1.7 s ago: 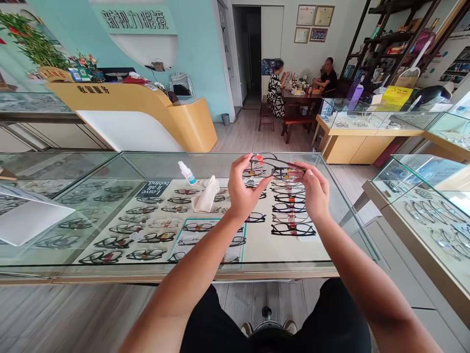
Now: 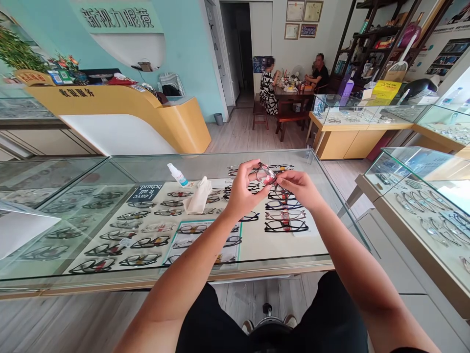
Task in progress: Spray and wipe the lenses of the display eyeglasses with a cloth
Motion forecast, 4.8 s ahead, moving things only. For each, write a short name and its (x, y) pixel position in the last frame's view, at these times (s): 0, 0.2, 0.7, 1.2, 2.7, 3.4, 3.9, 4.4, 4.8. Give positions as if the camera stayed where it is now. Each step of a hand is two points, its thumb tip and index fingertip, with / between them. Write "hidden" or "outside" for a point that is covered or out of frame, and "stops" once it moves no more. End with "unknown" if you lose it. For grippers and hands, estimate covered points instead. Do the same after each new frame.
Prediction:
thin-rimmed eyeglasses with red tag: (267, 175) (269, 170) (263, 164) (243, 187) (247, 207) stops
black-framed eyeglasses with red tag: hidden hidden hidden hidden (249, 189) (264, 172) (268, 177) (271, 178) (263, 173)
left hand: (271, 187)/(261, 162) (259, 178)/(249, 166) (269, 179)/(268, 180) (246, 185)/(246, 189) (244, 197)/(245, 195) (265, 174)/(260, 175) (272, 180)/(263, 180) (274, 184)/(266, 183) (266, 176)/(260, 177)
right hand: (276, 179)/(274, 184) (277, 174)/(277, 178) (273, 183)/(268, 181) (290, 173)/(284, 177) (281, 194)/(284, 193) (271, 182)/(274, 187) (271, 184)/(273, 186) (273, 188)/(277, 191) (287, 172)/(287, 174)

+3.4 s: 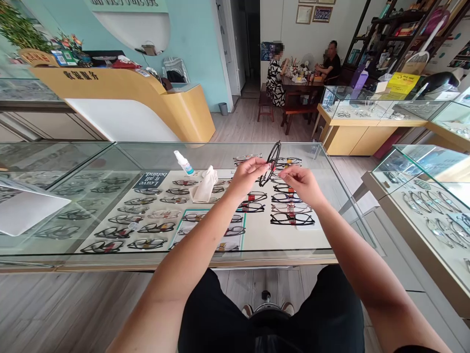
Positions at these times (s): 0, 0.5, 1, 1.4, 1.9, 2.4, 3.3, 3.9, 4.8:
black-framed eyeglasses with red tag: (271, 164) (275, 168) (278, 170) (270, 165) (274, 165) (280, 166) (257, 154) (276, 165) (276, 165)
left hand: (272, 165)/(266, 166) (280, 172)/(270, 172) (281, 176)/(273, 175) (273, 167)/(266, 168) (277, 170)/(270, 170) (283, 177)/(275, 176) (262, 157)/(255, 161) (280, 177)/(271, 175) (282, 178)/(268, 172)
right hand: (279, 174)/(281, 180) (278, 176)/(279, 178) (280, 180)/(284, 184) (295, 165)/(294, 167) (287, 166)/(289, 163) (288, 175)/(287, 157) (284, 173)/(282, 169) (271, 182)/(271, 177) (273, 184)/(273, 178)

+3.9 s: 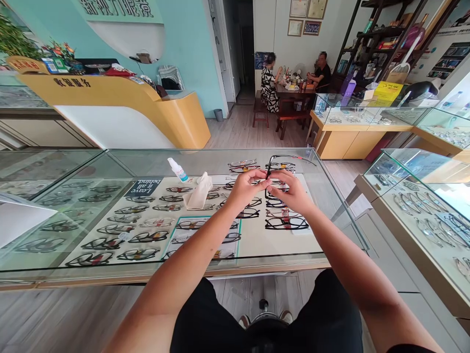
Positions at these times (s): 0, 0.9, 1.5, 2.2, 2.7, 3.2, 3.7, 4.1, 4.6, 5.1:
black-framed eyeglasses with red tag: (269, 171) (270, 171) (271, 171) (281, 171) (280, 172) (278, 170) (273, 177) (273, 177) (276, 173) (278, 173)
small white spray bottle with blue label: (178, 171) (178, 171) (178, 171) (178, 171) (186, 161) (236, 170) (252, 178) stops
left hand: (274, 182)/(265, 180) (276, 183)/(262, 178) (274, 182)/(265, 177) (190, 167)/(172, 162) (203, 159)/(196, 159) (221, 144)/(242, 174) (256, 165)/(257, 181) (259, 168)/(257, 180) (265, 175)/(260, 185) (264, 174)/(259, 182)
right hand: (265, 187)/(266, 182) (267, 189)/(267, 183) (269, 188)/(269, 183) (278, 174)/(276, 178) (277, 175)/(274, 180) (277, 173)/(273, 181) (273, 181)/(268, 191) (273, 182)/(269, 191) (278, 176)/(271, 184) (280, 174)/(272, 180)

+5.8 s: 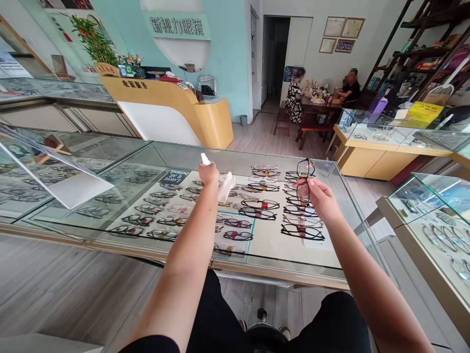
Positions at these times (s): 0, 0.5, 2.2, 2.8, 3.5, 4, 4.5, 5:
black-framed eyeglasses with red tag: (303, 180) (303, 180) (301, 182) (300, 181) (300, 181) (293, 186) (290, 187) (289, 187)
white cleaning cloth: (225, 187) (225, 187) hidden (240, 164) (289, 181) (300, 173) (301, 175) (300, 178)
left hand: (214, 161)/(211, 160) (213, 163)/(200, 155) unknown
right hand: (308, 180)/(298, 185) (307, 180)/(297, 186) (306, 180)/(296, 187) (305, 181)/(294, 188) (305, 183)/(295, 190) (295, 186)/(288, 196) (292, 189)/(288, 200) (293, 190)/(284, 201)

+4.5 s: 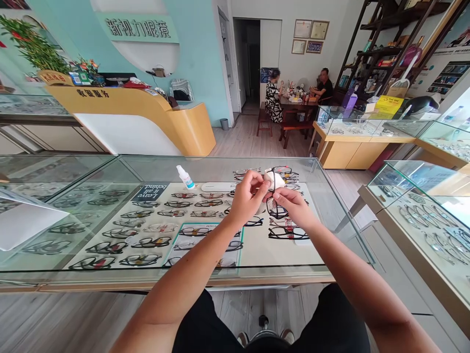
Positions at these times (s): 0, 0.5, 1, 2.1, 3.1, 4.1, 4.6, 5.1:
black-framed eyeglasses with red tag: (271, 191) (270, 192) (272, 191) (272, 191) (272, 193) (272, 192) (275, 193) (284, 182)
left hand: (271, 181)/(261, 185) (274, 186)/(270, 187) (276, 191)/(270, 189) (275, 190)/(270, 188) (266, 180)/(266, 189) (276, 191)/(271, 189) (265, 178)/(269, 185) unknown
right hand: (273, 194)/(271, 205) (274, 195)/(268, 206) (273, 195)/(268, 209) (273, 196)/(267, 208) (275, 195)/(270, 209) (274, 195)/(269, 210) (281, 188)/(276, 204) (291, 181)/(279, 191)

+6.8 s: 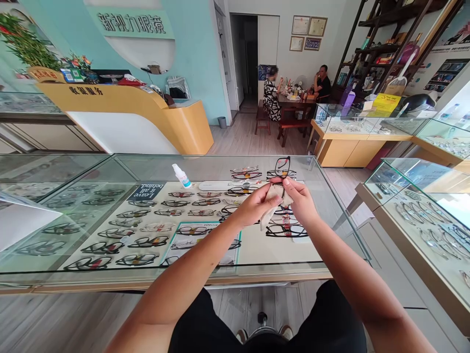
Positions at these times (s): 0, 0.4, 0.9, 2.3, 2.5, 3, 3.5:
black-framed eyeglasses with red tag: (281, 178) (280, 179) (276, 181) (277, 183) (278, 180) (278, 183) (290, 172)
white cleaning cloth: (272, 200) (272, 198) (265, 200) (266, 205) (272, 198) (266, 210) (217, 175)
left hand: (283, 196)/(285, 188) (284, 197)/(283, 184) (275, 187)/(275, 187) (278, 193)/(276, 190) (282, 201)/(281, 187) (271, 183)/(274, 192) (200, 148)/(209, 158)
right hand: (283, 179)/(272, 185) (282, 181)/(271, 186) (276, 188)/(269, 200) (278, 186)/(276, 202) (281, 182)/(272, 191) (276, 186)/(276, 201) (292, 172)/(281, 176)

